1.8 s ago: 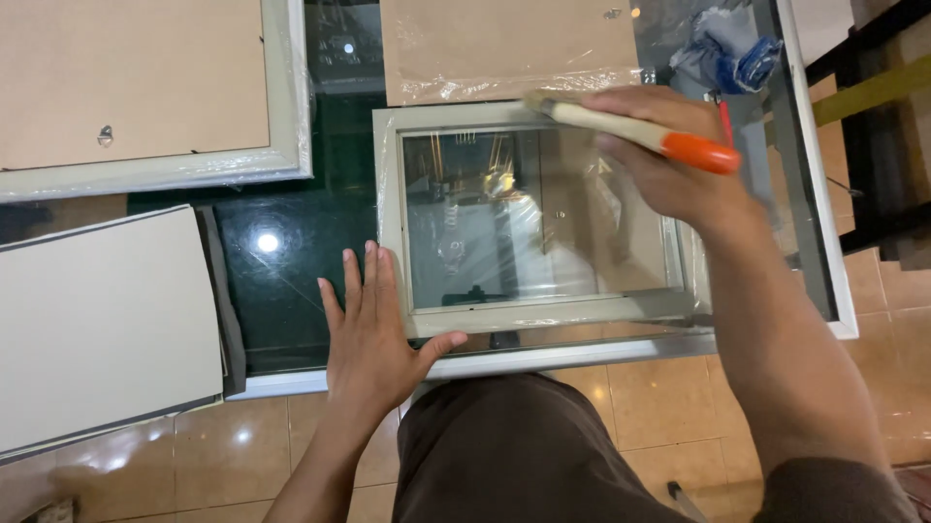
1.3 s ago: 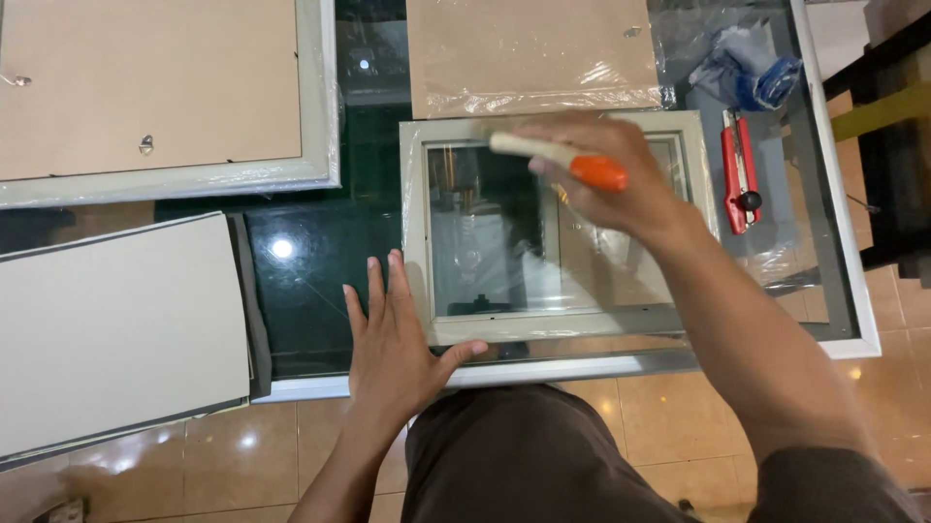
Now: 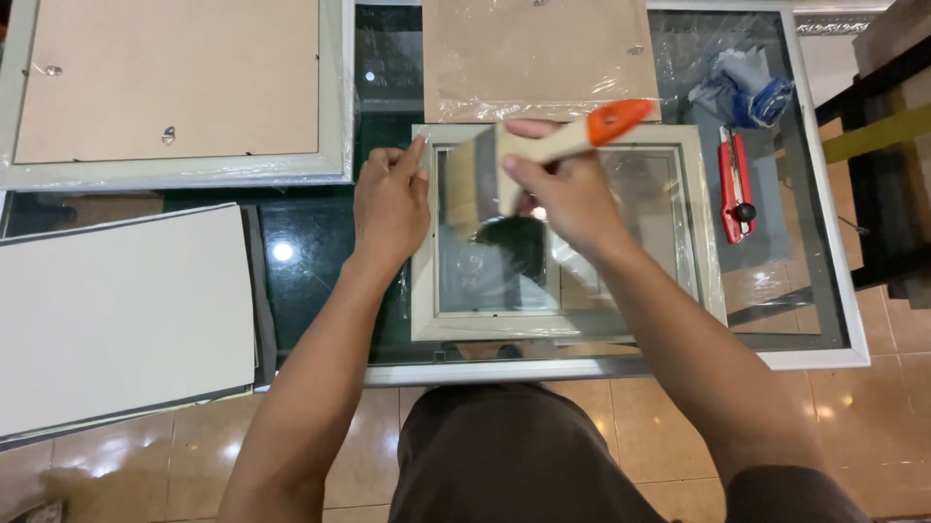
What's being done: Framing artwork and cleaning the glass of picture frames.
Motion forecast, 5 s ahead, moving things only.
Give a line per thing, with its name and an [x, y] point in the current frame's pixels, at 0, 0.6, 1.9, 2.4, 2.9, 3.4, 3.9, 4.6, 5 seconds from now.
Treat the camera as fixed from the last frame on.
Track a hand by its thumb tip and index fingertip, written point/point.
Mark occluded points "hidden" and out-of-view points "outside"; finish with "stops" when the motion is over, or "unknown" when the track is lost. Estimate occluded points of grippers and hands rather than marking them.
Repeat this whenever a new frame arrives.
wide paintbrush with orange-tipped handle: [531, 155] [741, 157] [580, 258] [735, 228] [725, 109] [629, 225] [610, 212] [511, 205] [574, 291]
left hand: [421, 177]/[419, 141] [433, 186]/[421, 142] [428, 185]/[417, 143] [696, 286]/[711, 215] [709, 136]/[717, 99] [626, 239]/[636, 215] [609, 226]/[616, 201] [492, 206]/[520, 201] [583, 321]/[575, 276]
right hand: [513, 161]/[511, 130] [722, 165]/[720, 140] [563, 265]/[556, 229] [701, 273]/[735, 234] [686, 321]/[691, 321] [621, 340]/[623, 333] [616, 337]/[620, 328] [592, 339]/[605, 319] [606, 358]/[619, 305]

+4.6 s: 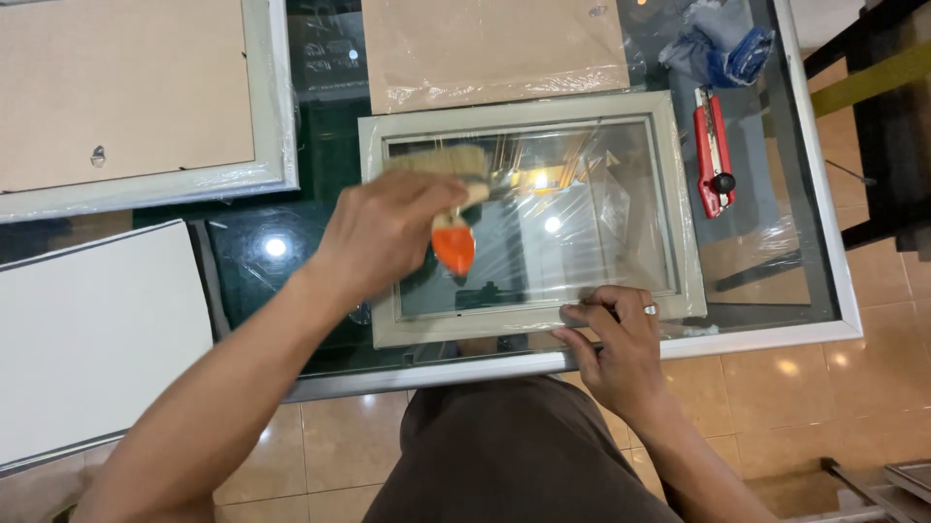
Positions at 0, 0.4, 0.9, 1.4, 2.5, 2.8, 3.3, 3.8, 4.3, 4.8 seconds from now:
wide paintbrush with orange-tipped handle: [445, 203] [504, 296] [803, 239] [741, 230] stops
blue and grey cleaning cloth: [717, 46] [717, 46] [717, 46] [701, 46] [413, 209] [582, 217] [434, 249] [504, 183] [398, 174] [502, 251]
left hand: [430, 204]/[458, 196] [522, 324]/[513, 276] [411, 305]/[351, 233] [445, 366]/[359, 248] [449, 354]/[363, 249] stops
right hand: [557, 331]/[568, 310] [562, 356]/[572, 298] [816, 256]/[830, 233] [704, 74]/[717, 11] [433, 253]/[417, 216] [598, 250]/[574, 215] [465, 275]/[436, 242] [516, 209]/[495, 172] [420, 209]/[385, 175] [526, 292]/[504, 250]

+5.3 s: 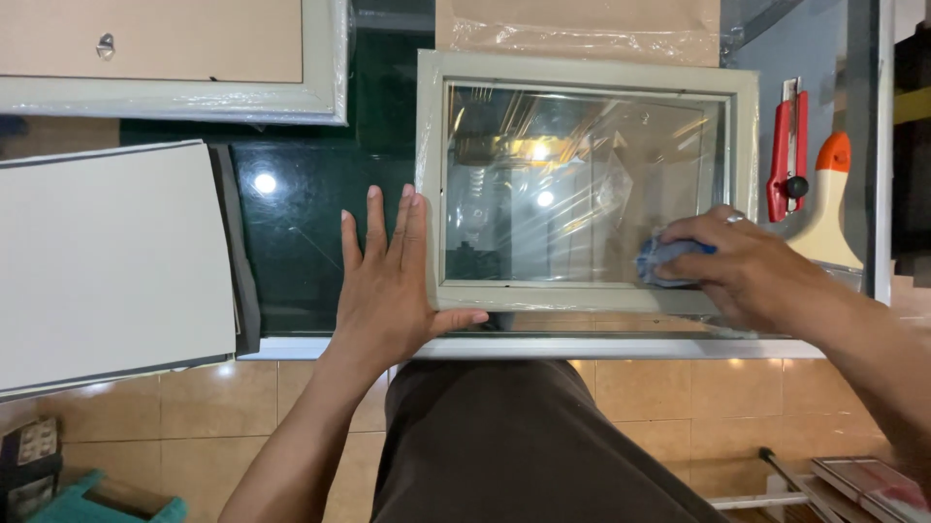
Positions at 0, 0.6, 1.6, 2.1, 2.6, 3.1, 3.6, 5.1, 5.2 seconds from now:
blue and grey cleaning cloth: [669, 260] [461, 258] [672, 112] [715, 162] [717, 270] [463, 238] [713, 219] [661, 130] [715, 135]
right hand: [694, 289]/[653, 266] [488, 284]/[453, 274] [671, 138]/[670, 96] [719, 167]/[714, 150] [746, 287]/[704, 276] [490, 264]/[463, 258] [712, 241]/[710, 206] [651, 156]/[668, 121] [700, 150]/[715, 123]

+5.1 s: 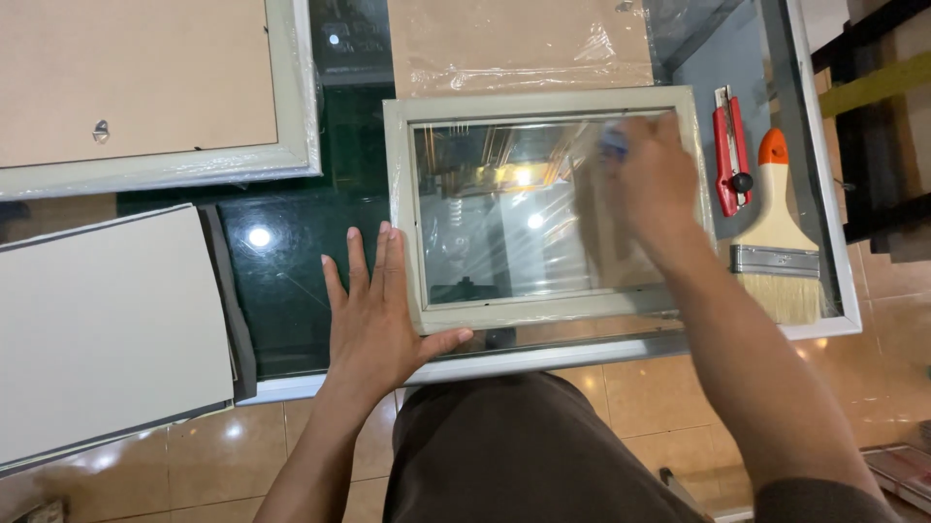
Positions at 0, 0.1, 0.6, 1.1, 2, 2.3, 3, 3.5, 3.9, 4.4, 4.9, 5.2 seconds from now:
blue and grey cleaning cloth: [612, 142] [661, 140] [415, 143] [457, 237] [607, 129] [655, 132] [605, 253] [599, 244] [505, 232] [637, 180] [621, 139] [527, 161]
right hand: [607, 166]/[617, 134] [650, 155]/[659, 130] [434, 160]/[425, 136] [475, 255]/[457, 224] [605, 150]/[608, 119] [657, 142]/[664, 118] [616, 277]/[589, 263] [618, 266]/[588, 253] [519, 254]/[495, 235] [622, 197]/[629, 175] [614, 156]/[616, 131] [533, 175]/[529, 146]

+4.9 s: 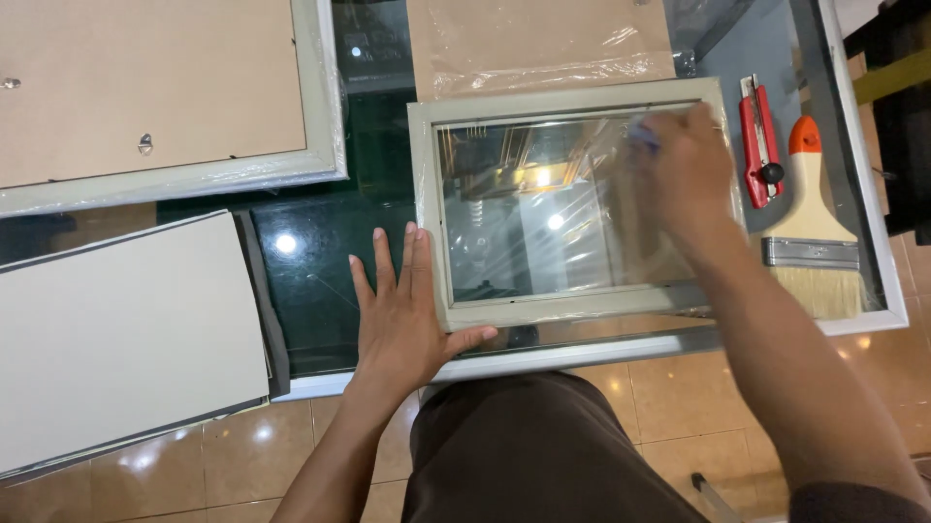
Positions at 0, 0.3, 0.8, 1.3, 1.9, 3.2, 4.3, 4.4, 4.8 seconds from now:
blue and grey cleaning cloth: [643, 135] [549, 159] [454, 228] [670, 174] [659, 173] [611, 180] [441, 145] [464, 150] [674, 134]
right hand: [636, 152]/[637, 128] [555, 174]/[550, 145] [468, 249]/[446, 227] [654, 188]/[656, 164] [645, 200]/[649, 164] [606, 198]/[614, 178] [466, 161]/[446, 138] [492, 164]/[471, 139] [680, 150]/[675, 122]

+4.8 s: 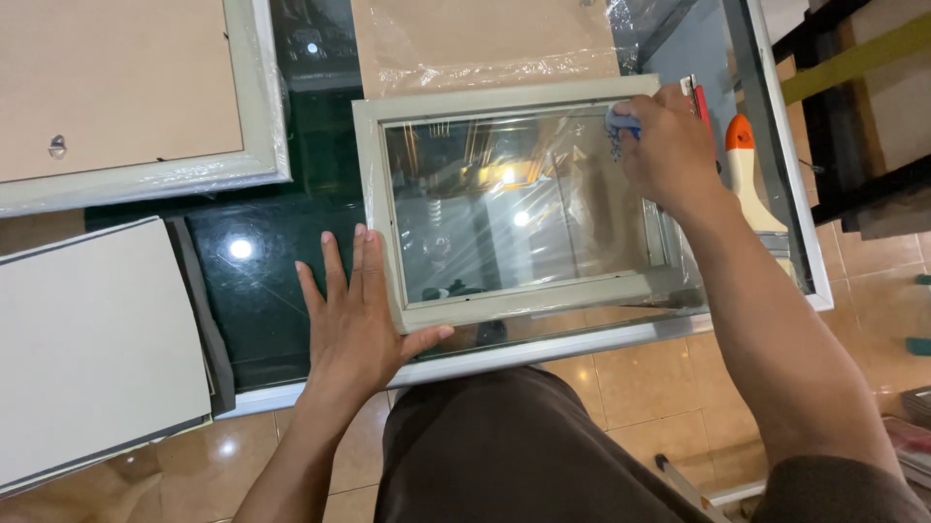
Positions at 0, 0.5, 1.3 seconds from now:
blue and grey cleaning cloth: [621, 126] [626, 253] [620, 235]
right hand: [627, 142]/[622, 115] [644, 269]/[604, 264] [622, 254]/[588, 243]

